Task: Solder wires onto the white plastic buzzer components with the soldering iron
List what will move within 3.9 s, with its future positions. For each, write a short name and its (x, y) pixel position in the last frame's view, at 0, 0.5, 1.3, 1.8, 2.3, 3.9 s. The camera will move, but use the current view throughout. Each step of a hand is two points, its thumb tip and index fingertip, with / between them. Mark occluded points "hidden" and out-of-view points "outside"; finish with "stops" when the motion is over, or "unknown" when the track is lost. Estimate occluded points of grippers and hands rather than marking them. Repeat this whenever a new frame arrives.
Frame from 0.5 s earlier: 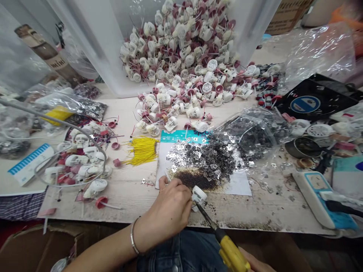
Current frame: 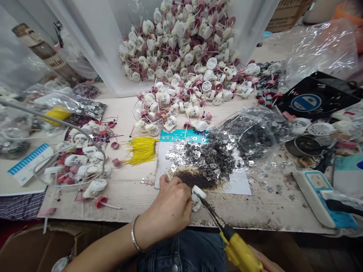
yellow soldering iron: hidden (225, 209) (202, 179) (209, 180) (217, 181) (215, 190)
white plastic buzzer with pink cap: hidden hidden hidden hidden (170, 123) (188, 188)

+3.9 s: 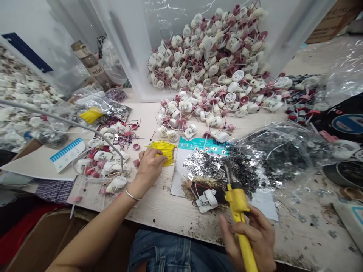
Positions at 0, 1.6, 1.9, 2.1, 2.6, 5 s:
yellow soldering iron: (238, 207) hidden hidden (226, 207) (239, 206) (256, 235)
left hand: (164, 157)/(167, 160) (199, 205)/(200, 209) (199, 205)/(200, 210) (195, 211)/(198, 204) (214, 231)/(214, 231) (209, 197)/(205, 203)

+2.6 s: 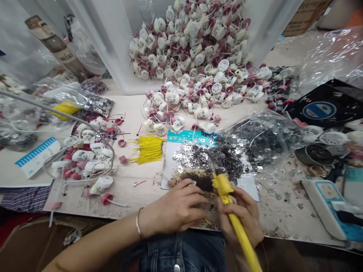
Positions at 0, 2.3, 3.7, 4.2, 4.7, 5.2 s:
yellow soldering iron: (225, 193) (240, 217) (222, 190) (210, 180) (219, 190) (223, 186)
short yellow wire: hidden (206, 191) (197, 195) hidden hidden hidden
left hand: (203, 218)/(203, 219) (198, 187)/(194, 193) (182, 213)/(189, 198) (53, 253)/(61, 227) (174, 108)/(175, 104) (166, 97)/(171, 94)
right hand: (217, 200)/(219, 209) (235, 234)/(244, 225) (216, 199)/(214, 201) (207, 188)/(206, 193) (213, 205)/(211, 207) (217, 200)/(220, 208)

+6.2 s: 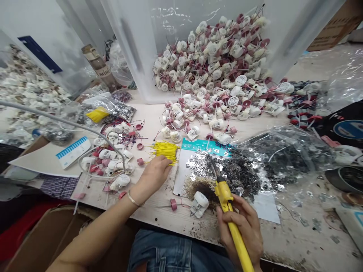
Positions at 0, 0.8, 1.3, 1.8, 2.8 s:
yellow soldering iron: (225, 199) (245, 236) (234, 231) (236, 233) (251, 228)
left hand: (170, 166)/(172, 167) (203, 188)/(203, 193) (206, 186)/(206, 191) (205, 186)/(206, 191) (202, 187)/(201, 191)
right hand: (220, 209)/(222, 219) (254, 260)/(257, 246) (243, 251)/(240, 239) (244, 252)/(244, 241) (243, 247)/(250, 237)

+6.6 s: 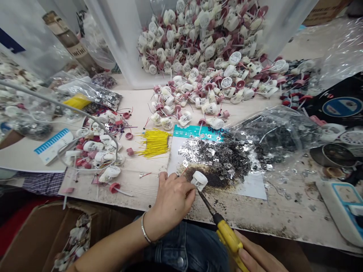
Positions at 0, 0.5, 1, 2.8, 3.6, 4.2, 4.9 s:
yellow soldering iron: hidden hidden (226, 198) (244, 179) (210, 181) (211, 180) (207, 181)
white plastic buzzer with pink cap: (216, 122) (216, 122) (216, 122) (220, 115) (197, 188) (201, 185) (196, 187)
left hand: (193, 188)/(193, 196) (193, 188)/(192, 197) (193, 190)/(192, 192) (217, 123)/(218, 115) (188, 189)/(188, 175) (178, 194)/(178, 193) (185, 186)/(187, 183)

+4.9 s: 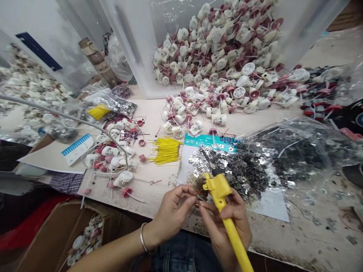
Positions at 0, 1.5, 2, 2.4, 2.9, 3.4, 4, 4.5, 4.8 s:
yellow soldering iron: (220, 194) hidden hidden (230, 196) (231, 204) (234, 205) (234, 212) (240, 214) (231, 222)
white plastic buzzer with pink cap: (208, 199) (216, 196) (215, 198) (214, 198) (203, 209) (201, 203) (200, 201) (197, 200) (197, 203)
left hand: (197, 198)/(198, 194) (204, 200)/(205, 208) (204, 202)/(204, 209) (205, 204)/(205, 202) (194, 189)/(195, 194) (194, 179)/(194, 180) (192, 178)/(192, 180) (199, 177)/(199, 181) (195, 184)/(195, 187)

